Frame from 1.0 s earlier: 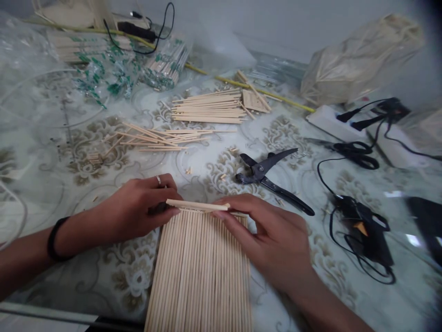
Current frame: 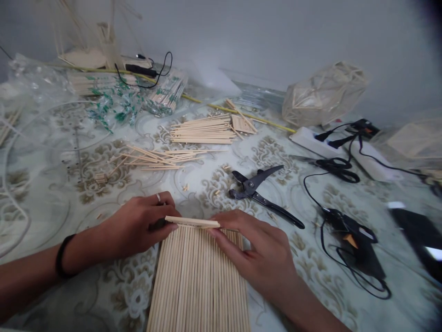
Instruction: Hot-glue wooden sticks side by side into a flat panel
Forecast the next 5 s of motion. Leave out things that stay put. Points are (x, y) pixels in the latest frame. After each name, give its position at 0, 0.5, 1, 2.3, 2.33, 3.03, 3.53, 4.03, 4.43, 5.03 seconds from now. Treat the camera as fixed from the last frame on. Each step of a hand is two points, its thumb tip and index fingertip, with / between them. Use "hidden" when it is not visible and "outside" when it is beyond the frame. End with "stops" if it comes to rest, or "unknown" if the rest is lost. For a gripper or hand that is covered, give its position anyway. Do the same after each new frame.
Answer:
wooden stick panel with small upright end piece: (199, 279) (200, 281) (201, 272) (185, 241) (185, 241) (183, 236) (184, 237) (184, 243) (184, 242) (185, 246)
single wooden stick: (198, 222) (197, 222) (245, 212) (198, 252) (198, 253) hidden hidden (244, 254) stops
left hand: (173, 222)/(179, 225) (173, 221)/(177, 227) (170, 216)/(167, 227) unknown
right hand: (215, 225)/(212, 234) (215, 225)/(213, 235) (243, 212)/(241, 213) (198, 260)/(200, 267) (199, 259)/(199, 264) (206, 208)/(195, 202) (183, 194)/(177, 195) stops

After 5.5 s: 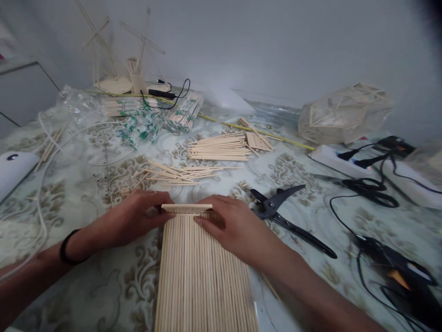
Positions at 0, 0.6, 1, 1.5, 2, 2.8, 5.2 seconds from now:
wooden stick panel with small upright end piece: (205, 268) (205, 268) (205, 270) (205, 274) (206, 273) (203, 270) (278, 172)
left hand: (171, 213)/(171, 218) (174, 212)/(177, 210) (176, 213)/(177, 215) (176, 215)/(180, 218) (174, 215)/(179, 218) (176, 214)/(180, 212) (167, 206)/(168, 210)
right hand: (198, 218)/(194, 216) (212, 210)/(204, 217) (193, 219)/(190, 214) (197, 216)/(200, 222) (198, 218)/(201, 224) (203, 217)/(194, 208) (309, 160)/(315, 157)

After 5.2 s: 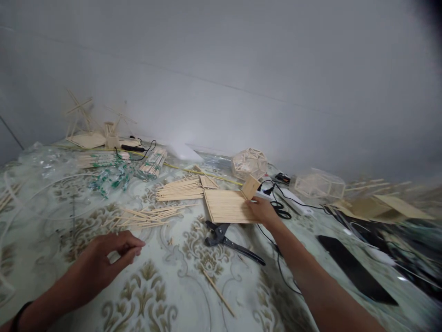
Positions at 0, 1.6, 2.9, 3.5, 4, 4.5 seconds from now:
single wooden stick: (218, 291) hidden (181, 261) (202, 294) (197, 311) (196, 292)
black hot glue gun: (300, 267) (300, 267) (272, 250) (234, 248) (225, 254) (224, 245)
left hand: (140, 248)/(141, 252) (169, 265)/(183, 247) (175, 289)/(181, 234) outside/(200, 268) outside/(203, 279) (188, 330)/(204, 276)
right hand: (243, 196)/(246, 193) (252, 251)/(251, 263) (251, 248)/(250, 261) (208, 259)/(211, 266) (199, 270)/(205, 275) (200, 257)/(204, 257)

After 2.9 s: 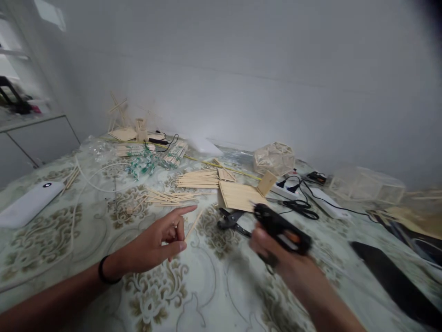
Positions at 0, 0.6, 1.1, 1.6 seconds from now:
single wooden stick: (193, 226) (210, 255) (204, 267) (206, 254)
black hot glue gun: (280, 232) (251, 231) (239, 244) (241, 234)
left hand: (188, 243)/(195, 208) (197, 279)/(210, 239) (196, 294)/(211, 246) (196, 278)/(212, 244)
right hand: (257, 226)/(257, 241) (216, 229)/(219, 237) (208, 236)/(213, 243) (210, 228)/(214, 232)

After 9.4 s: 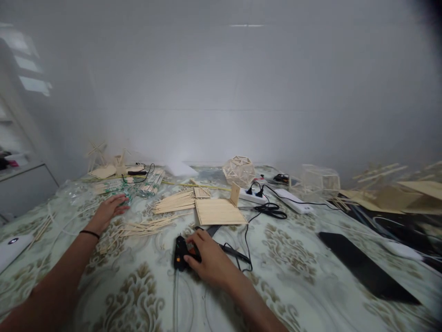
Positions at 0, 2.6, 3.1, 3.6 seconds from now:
right hand: (186, 258)/(185, 245) (190, 268)/(183, 240) stops

